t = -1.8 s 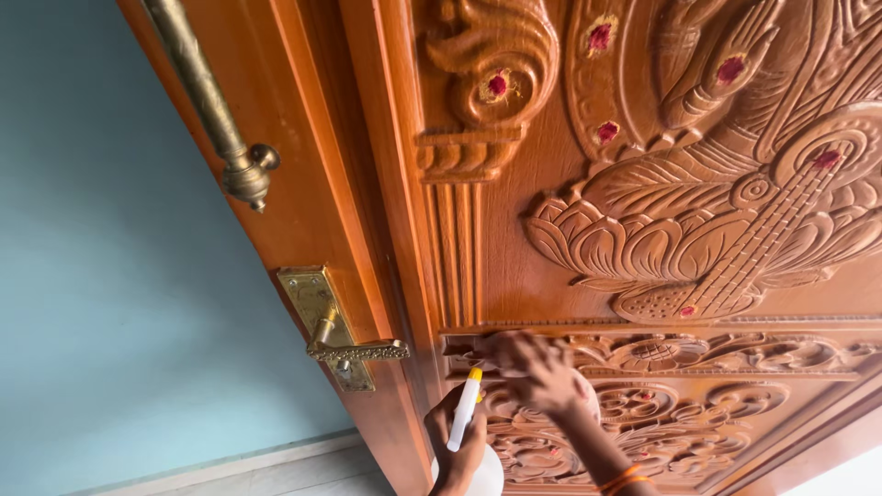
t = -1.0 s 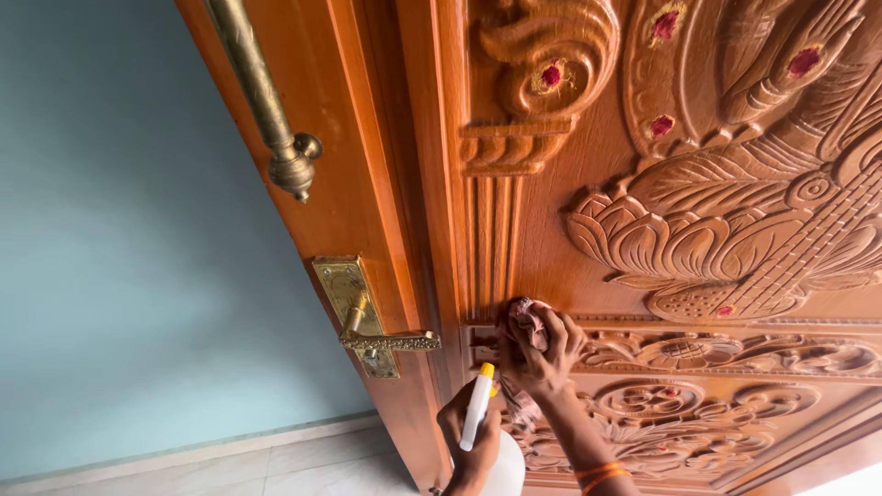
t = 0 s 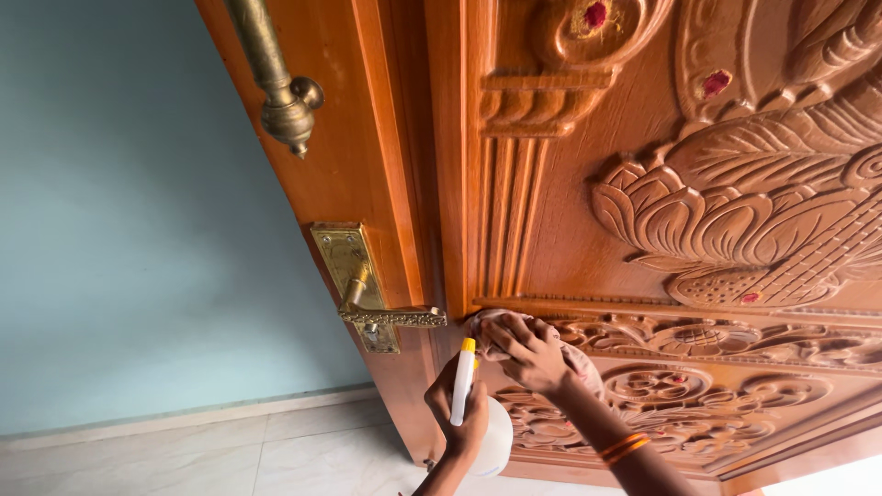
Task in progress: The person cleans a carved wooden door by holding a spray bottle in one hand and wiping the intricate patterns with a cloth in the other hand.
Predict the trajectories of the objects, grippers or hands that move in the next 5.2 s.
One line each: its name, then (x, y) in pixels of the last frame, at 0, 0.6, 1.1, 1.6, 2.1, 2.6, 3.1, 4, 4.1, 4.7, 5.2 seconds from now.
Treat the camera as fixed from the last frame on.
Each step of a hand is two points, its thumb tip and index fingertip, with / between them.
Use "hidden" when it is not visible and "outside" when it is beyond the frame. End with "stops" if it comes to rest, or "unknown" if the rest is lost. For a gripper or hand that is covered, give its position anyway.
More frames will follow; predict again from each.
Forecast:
white spray bottle with yellow nozzle: (480, 420) (487, 434) (509, 435) (557, 429) (596, 438) (639, 440) (699, 451) (788, 440) (773, 439) (783, 442) (771, 436)
pink cleaning cloth: (531, 347) (570, 374) (582, 386) (608, 371) (744, 379) (736, 377) (818, 376) outside outside outside (842, 399)
left hand: (472, 385)/(472, 358) (481, 399)/(481, 367) (503, 399)/(503, 368) (552, 395)/(553, 364) (595, 397)/(602, 365) (641, 400)/(650, 371) (723, 403)/(739, 394) (809, 394)/(832, 383) (797, 396)/(818, 386) (796, 388)/(817, 381) (788, 386)/(808, 374)
right hand: (497, 356)/(491, 351) (553, 379)/(551, 370) (566, 381)/(564, 374) (592, 350)/(601, 353) (766, 354)/(771, 349) (780, 361)/(791, 360) (822, 362)/(837, 365) outside outside (859, 381)/outside (831, 384)/(837, 378)

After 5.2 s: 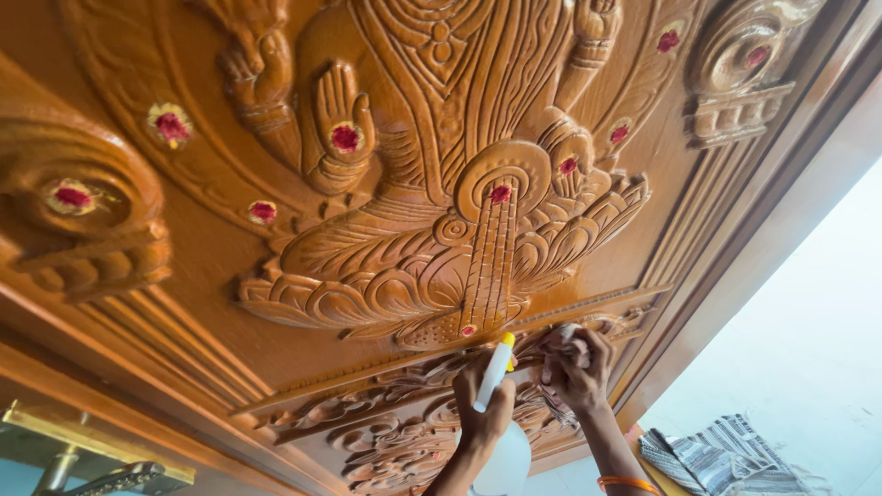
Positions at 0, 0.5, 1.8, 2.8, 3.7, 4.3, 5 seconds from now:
white spray bottle with yellow nozzle: (499, 433) (500, 437) (508, 452) (447, 480) outside (448, 495) (436, 488)
pink cleaning cloth: (562, 361) (590, 349) (597, 349) (536, 369) (533, 380) (531, 323) (425, 335)
left hand: (502, 380)/(512, 363) (501, 384)/(509, 364) (501, 398)/(510, 377) (447, 433)/(456, 414) (447, 480)/(456, 434) (449, 420)/(445, 408) (436, 416)/(434, 396)
right hand: (554, 351)/(553, 345) (613, 314)/(614, 315) (612, 324)/(615, 319) (559, 341)/(557, 344) (537, 351)/(542, 349) (534, 290)/(537, 285) (425, 315)/(403, 296)

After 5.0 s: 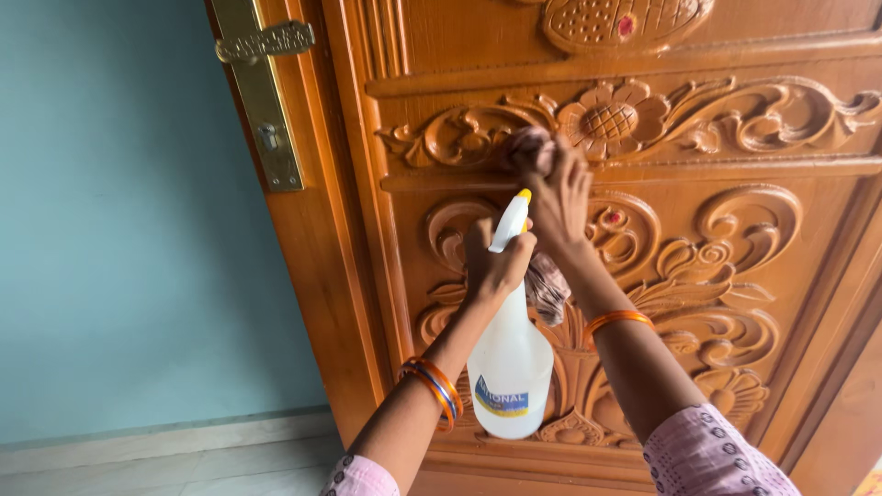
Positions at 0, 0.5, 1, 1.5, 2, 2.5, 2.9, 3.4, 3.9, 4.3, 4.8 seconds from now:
white spray bottle with yellow nozzle: (509, 333) (499, 324) (469, 324) (443, 331) (415, 336) (380, 342) (375, 346) (369, 349) (372, 352) (396, 349) (423, 347)
pink cleaning cloth: (537, 214) (603, 217) (603, 224) (493, 222) (520, 229) (439, 232) (475, 227) (415, 270) (421, 268) (522, 253) (487, 258)
left hand: (524, 236)/(528, 227) (514, 225)/(518, 217) (479, 230)/(482, 223) (449, 234)/(450, 226) (411, 246)/(420, 233) (376, 249)/(385, 238) (374, 251)/(379, 245) (356, 263)/(366, 248) (364, 265)/(373, 251) (393, 258)/(399, 246) (419, 258)/(425, 245)
right hand: (542, 189)/(521, 159) (591, 171)/(567, 161) (600, 190)/(587, 162) (468, 196)/(459, 166) (508, 178)/(485, 166) (419, 196)/(409, 193) (457, 186)/(431, 164) (389, 234)/(383, 224) (409, 228)/(394, 210) (511, 218)/(501, 191) (477, 225)/(467, 198)

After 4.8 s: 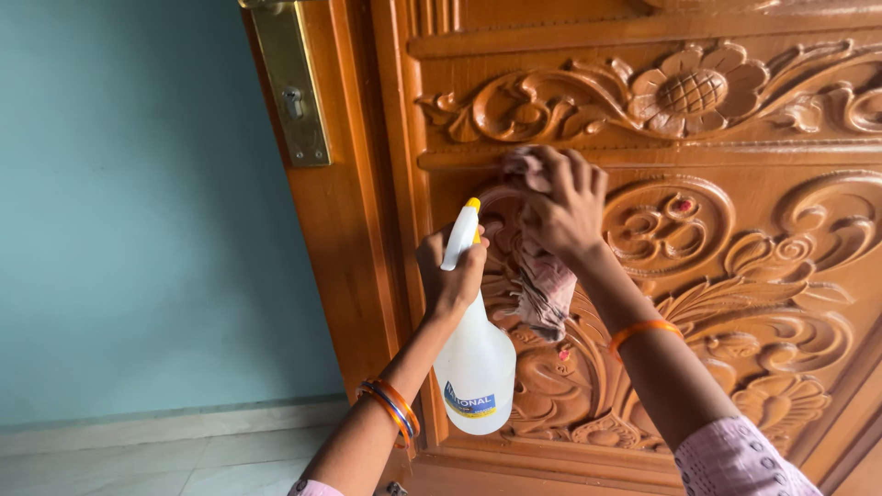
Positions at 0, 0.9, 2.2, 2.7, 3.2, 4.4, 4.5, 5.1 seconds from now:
white spray bottle with yellow nozzle: (474, 333) (480, 343) (481, 371) (472, 375) (451, 373) (431, 391) (427, 393) (406, 393)
pink cleaning cloth: (540, 245) (530, 249) (566, 321) (531, 337) (504, 283) (505, 320) (472, 286) (451, 339)
left hand: (474, 242)/(480, 228) (483, 254)/(487, 242) (504, 283)/(487, 269) (480, 286)/(477, 280) (461, 279)/(455, 272) (427, 307)/(431, 294) (424, 306)/(427, 295) (401, 310)/(403, 297)
right hand: (531, 210)/(523, 181) (521, 220)/(515, 197) (554, 294)/(547, 280) (501, 319)/(497, 308) (510, 243)/(503, 214) (486, 291)/(475, 277) (462, 252)/(443, 224) (437, 317)/(426, 297)

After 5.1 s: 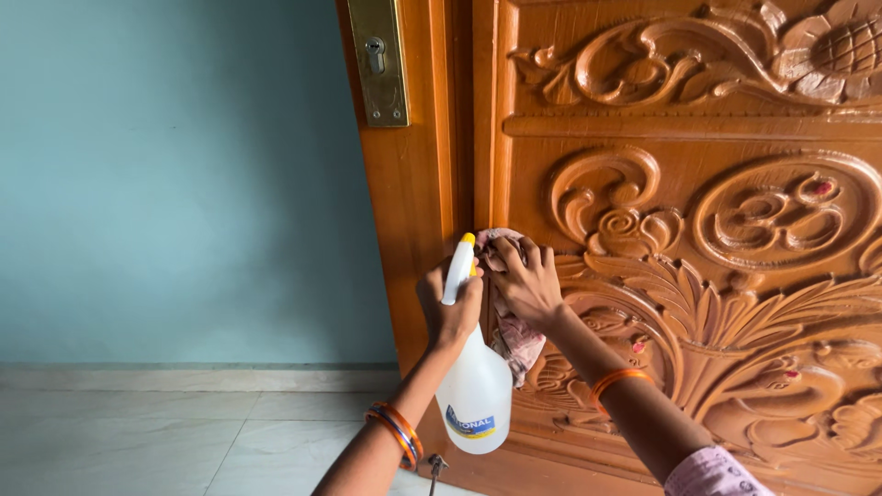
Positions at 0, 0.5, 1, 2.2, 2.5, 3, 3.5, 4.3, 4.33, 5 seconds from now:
white spray bottle with yellow nozzle: (473, 358) (438, 316) (438, 330) (398, 343) (390, 348) (381, 357) (389, 379) (415, 388) (415, 390) (469, 390)
pink cleaning cloth: (513, 306) (499, 118) (496, 270) (462, 290) (433, 235) (429, 216) (453, 324) (469, 362) (470, 361) (517, 317)
left hand: (471, 275)/(473, 261) (438, 221)/(443, 215) (438, 234)/(437, 227) (387, 249)/(390, 239) (378, 259)/(382, 246) (376, 267)/(377, 256) (383, 295)/(384, 274) (409, 307)/(410, 289) (410, 307)/(410, 288) (468, 307)/(468, 295)
right hand: (499, 283)/(489, 262) (489, 52)/(475, 20) (469, 237)/(466, 229) (448, 244)/(432, 207) (421, 210)/(405, 166) (421, 180)/(382, 152) (448, 308)/(449, 308) (461, 355)/(444, 339) (463, 352)/(444, 333) (515, 319)/(498, 301)

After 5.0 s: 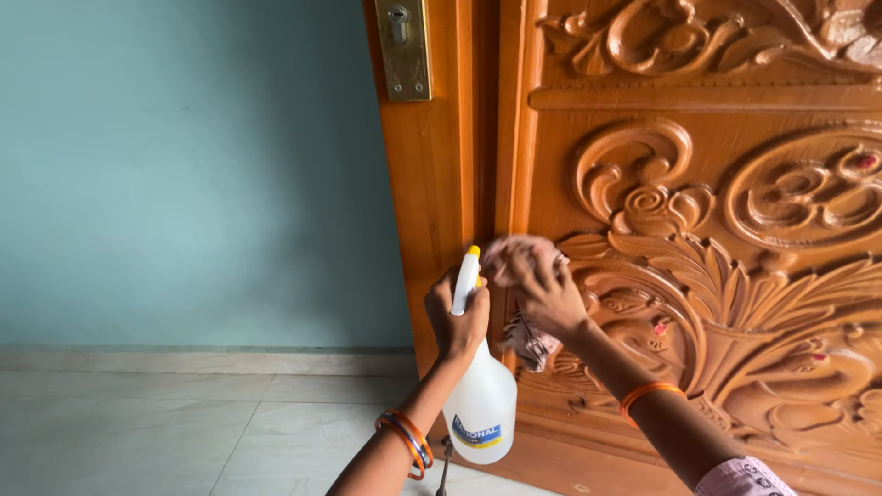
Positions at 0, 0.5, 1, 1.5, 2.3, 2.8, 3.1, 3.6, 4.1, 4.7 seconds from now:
white spray bottle with yellow nozzle: (478, 369) (505, 366) (544, 386) (556, 392) (571, 384) (576, 386) (578, 391) (577, 395) (580, 390) (573, 394)
pink cleaning cloth: (526, 296) (552, 247) (630, 285) (630, 290) (656, 285) (651, 285) (665, 263) (669, 259) (676, 272) (643, 284)
left hand: (477, 287)/(477, 275) (502, 289)/(499, 271) (560, 311)/(551, 291) (587, 315)/(556, 280) (592, 301)/(590, 288) (600, 304)/(599, 289) (603, 305)/(605, 292) (600, 311)/(603, 294) (602, 312)/(607, 297) (599, 316)/(605, 307)
right hand: (525, 298)/(508, 280) (559, 254)/(552, 234) (631, 264)/(613, 237) (631, 287)/(628, 278) (641, 259)/(621, 237) (642, 252)/(639, 236) (665, 229)/(668, 200) (673, 207)/(675, 189) (667, 242)/(649, 225) (623, 264)/(611, 255)

